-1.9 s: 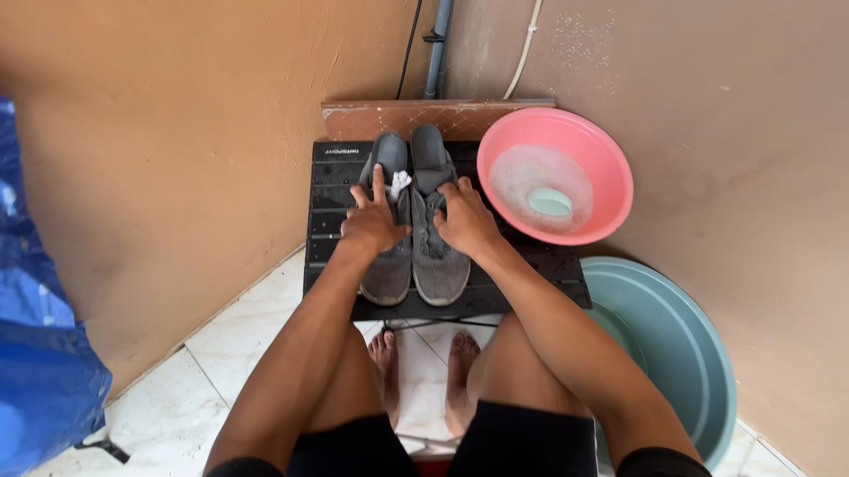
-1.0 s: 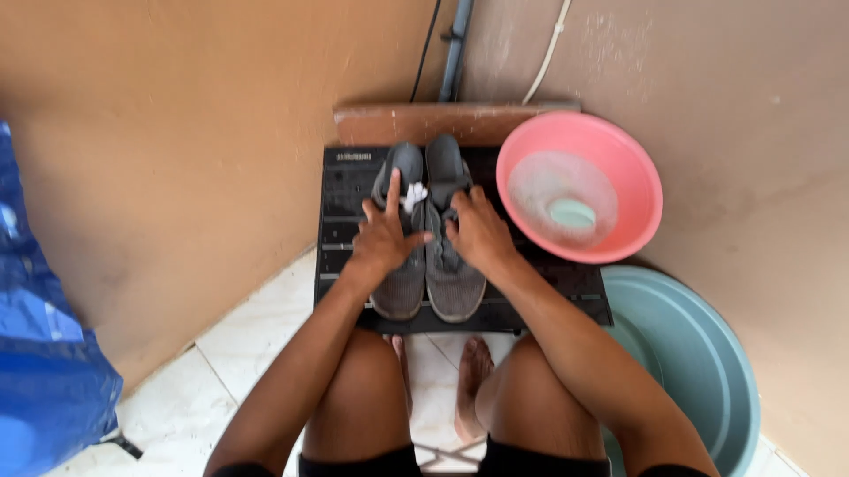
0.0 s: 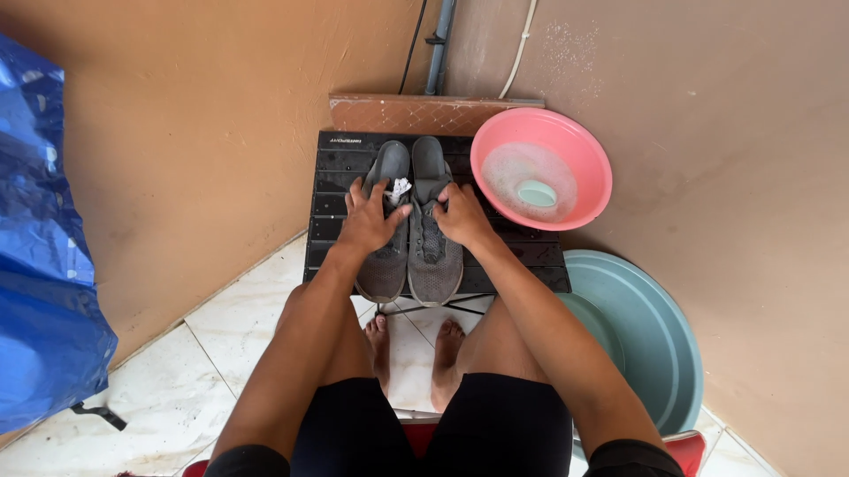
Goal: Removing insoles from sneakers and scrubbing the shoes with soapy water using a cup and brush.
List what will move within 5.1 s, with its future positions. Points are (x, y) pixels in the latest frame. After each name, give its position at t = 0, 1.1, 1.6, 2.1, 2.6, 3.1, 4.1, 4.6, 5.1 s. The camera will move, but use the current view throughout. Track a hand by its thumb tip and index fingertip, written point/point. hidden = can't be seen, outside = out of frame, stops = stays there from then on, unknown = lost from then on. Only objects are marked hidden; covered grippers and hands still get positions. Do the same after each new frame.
grey sneaker: (386, 248) (384, 237) (388, 224) stops
grey sneaker: (434, 244) (441, 240) (441, 240) (441, 240) (441, 240) (441, 240) (444, 227) stops
dark grey insole: (393, 162) (393, 162) (406, 166) (437, 130) (414, 115) (406, 147) (397, 139) (397, 139) hidden
dark grey insole: (428, 166) (428, 166) (428, 166) (428, 166) (428, 166) (428, 166) (440, 160) (475, 112) (413, 126)
bundled white shoelace: (399, 189) (377, 164) (377, 157) (357, 155) (348, 126) (367, 157) (359, 177) stops
left hand: (410, 206)/(385, 179) (389, 171)/(383, 160) (399, 158)/(389, 136) (375, 150)/(373, 152) (355, 125)/(351, 125) (373, 159)/(345, 150) (427, 188)/(423, 163) (424, 158)/(421, 165) (356, 122)/(351, 117)
right hand: (434, 209)/(442, 200) (408, 186)/(419, 178) (410, 168)/(412, 171) (466, 130)/(463, 127) (467, 123)/(476, 116) (444, 141)/(456, 153) (451, 152)/(455, 145) (514, 97)/(526, 92) (456, 127)/(478, 122)

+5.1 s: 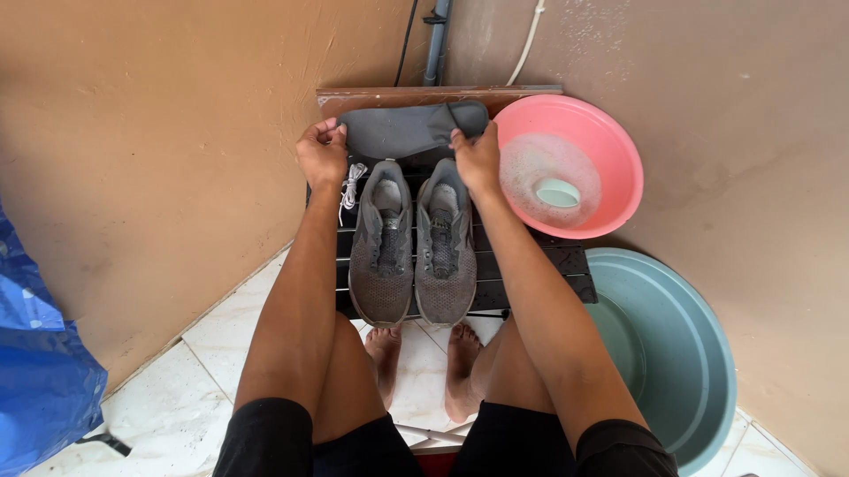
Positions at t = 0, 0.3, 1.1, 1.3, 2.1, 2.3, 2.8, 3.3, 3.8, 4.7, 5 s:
grey sneaker: (444, 245) (444, 245) (451, 246) (447, 251) (444, 261) (444, 258) (448, 265) stops
dark grey insole: (409, 129) (407, 139) (401, 150) stops
bundled white shoelace: (352, 186) (352, 186) (352, 186) (352, 186) (352, 186) (352, 186) (352, 186) (357, 179) (356, 176) (378, 127) (385, 144)
bundled white shoelace: hidden hidden hidden hidden hidden hidden (442, 213) (468, 181) (436, 127) (408, 138) (397, 145)
left hand: (343, 127)/(337, 122) (344, 135)/(340, 125) (425, 180)/(427, 178) (433, 222)/(431, 196) (432, 316)/(428, 326) (429, 320)/(430, 324) (434, 326)/(436, 320) (357, 189)/(351, 178) (362, 194)/(342, 187) (388, 138)/(371, 134) (382, 149)/(381, 148)
right hand: (458, 131)/(483, 121) (456, 141)/(486, 120) (461, 180)/(449, 176) (442, 220)/(437, 213) (449, 249)/(457, 249) (441, 267)/(442, 256) (433, 234)/(440, 215) (468, 187)/(483, 164) (434, 138)/(441, 119) (405, 143)/(416, 141) (395, 145)/(401, 149)

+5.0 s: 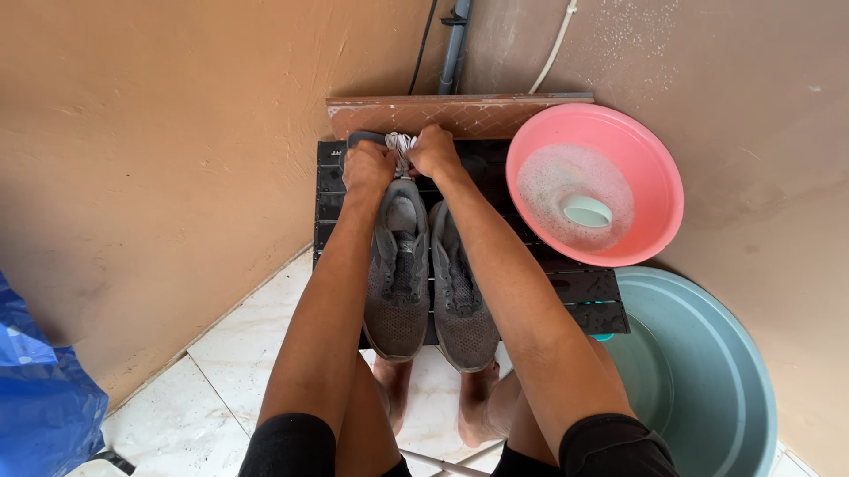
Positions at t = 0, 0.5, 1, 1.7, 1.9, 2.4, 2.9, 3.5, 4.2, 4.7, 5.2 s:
grey sneaker: (399, 272) (399, 272) (399, 272) (409, 289) (410, 297) (415, 298) (410, 305) (409, 291) (406, 300) (411, 286) (412, 288)
grey sneaker: (463, 285) (463, 285) (463, 285) (471, 291) (473, 290) (476, 297) (472, 301) (461, 321) (464, 301) (473, 286) (473, 287)
left hand: (393, 153)/(391, 152) (376, 185)/(385, 163) (387, 187)/(381, 159) (410, 215)/(375, 206) (399, 239)/(373, 211) (403, 247)/(383, 216) (409, 259)/(382, 217) (395, 241)/(405, 210) (405, 261)/(378, 234) (395, 260)/(379, 225) (395, 255)/(378, 224)
right hand: (405, 150)/(412, 154) (455, 180)/(449, 135) (450, 181)/(442, 132) (472, 238)/(489, 236) (489, 240)/(501, 247) (499, 244)/(498, 250) (488, 251)/(490, 252) (492, 289)/(518, 255) (471, 270)/(497, 249) (482, 245)/(498, 231) (477, 270)/(500, 248)

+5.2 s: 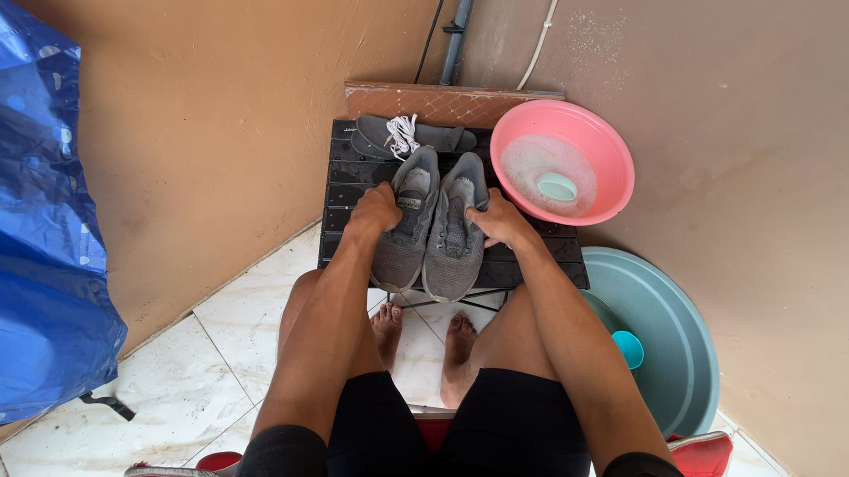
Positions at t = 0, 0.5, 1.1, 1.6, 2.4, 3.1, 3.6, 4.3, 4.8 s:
grey sneaker: (406, 219) (413, 184) (414, 171) (410, 175) (405, 160) (410, 114) stops
grey sneaker: (456, 229) (430, 238) (422, 241) (423, 241) (426, 245) (426, 245) (426, 245) (428, 236) (435, 231)
left hand: (392, 206)/(379, 182) (413, 161)/(428, 148) (416, 195)/(422, 138) (413, 188)/(415, 158) (360, 190)/(357, 130) (376, 145)/(360, 82) (374, 132)/(367, 100) (440, 260)/(422, 200) (440, 246)/(416, 192)
right hand: (461, 208)/(481, 198) (468, 221)/(468, 253) (460, 244)/(463, 227) (459, 233)/(453, 223) (453, 169)/(455, 156) (468, 119)/(462, 110) (474, 112)/(462, 105) (472, 213)/(482, 186) (509, 189)/(501, 182)

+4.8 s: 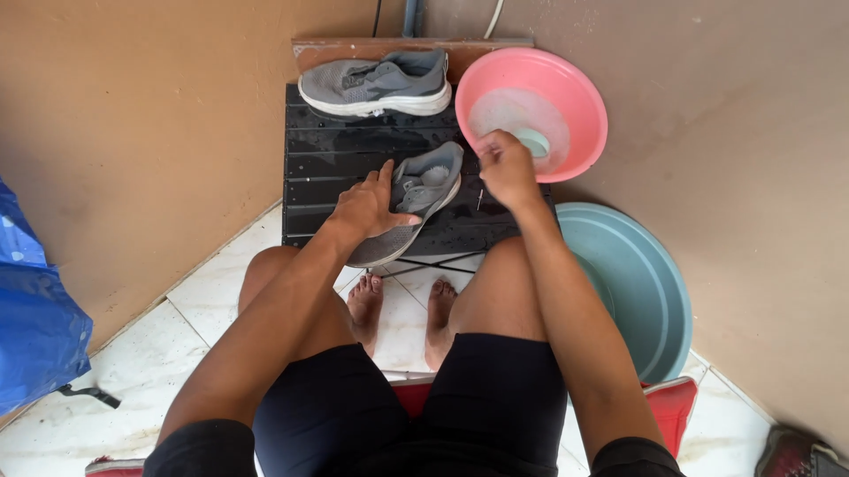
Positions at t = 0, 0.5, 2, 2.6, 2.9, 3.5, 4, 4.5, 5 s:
grey sneaker: (411, 201) (393, 200) (393, 200) (393, 200) (437, 177) (415, 146) (415, 145) (402, 135) (406, 140)
small turquoise plastic cup: (593, 317) (593, 317) (544, 303) (639, 205) (559, 152) (473, 40) (456, 28) (454, 30) (451, 33)
left hand: (416, 218)/(387, 162) (527, 210)/(547, 190) (565, 254)/(577, 238) (473, 185)/(448, 114) (463, 171)/(441, 125) (438, 123)/(407, 82) (444, 142)/(442, 100) (423, 115)/(408, 46) (399, 101)/(384, 68)
right hand: (484, 153)/(475, 146) (622, 265)/(600, 263) (546, 324)/(547, 302) (646, 229)/(650, 208) (570, 170)/(569, 151) (502, 59)/(505, 44) (492, 45)/(499, 32) (489, 48)/(495, 34) (486, 48)/(490, 38)

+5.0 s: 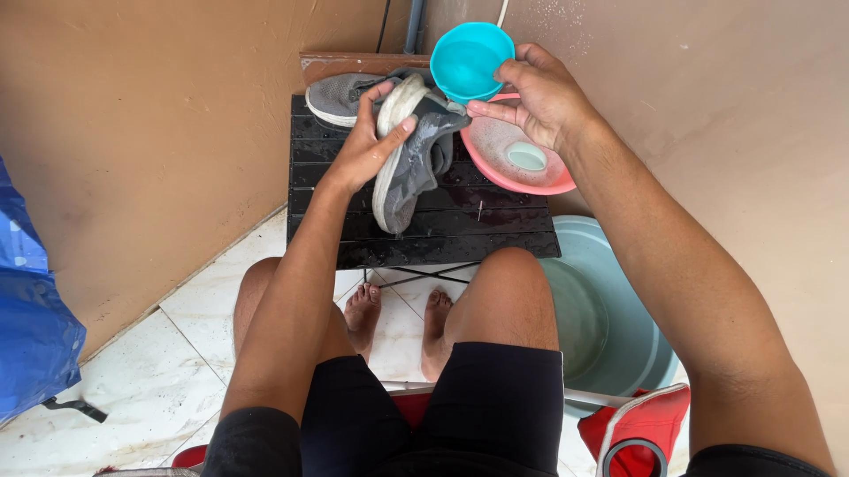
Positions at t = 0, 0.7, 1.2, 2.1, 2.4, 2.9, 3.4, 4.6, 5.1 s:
grey sneaker: (414, 155) (420, 163) (416, 165) (406, 177) (414, 206) (411, 215) (392, 201) (392, 201) (401, 208)
small turquoise plastic cup: (472, 62) (463, 58) (454, 59) (453, 85) (445, 103) (440, 131) (616, 223) (594, 284) (541, 181)
left hand: (410, 119)/(394, 87) (403, 113)/(381, 65) (410, 117)/(394, 72) (359, 123)/(381, 122) (386, 149)/(408, 167) (407, 157)/(386, 136) (535, 246)/(557, 225) (536, 232)/(537, 232) (420, 223)/(395, 192)
right hand: (493, 72)/(496, 63) (484, 70)/(488, 50) (473, 67)/(480, 49) (471, 93)/(478, 71) (458, 113)/(468, 79) (445, 160)/(445, 111) (619, 237)/(641, 210) (607, 296)/(604, 282) (559, 188)/(551, 170)

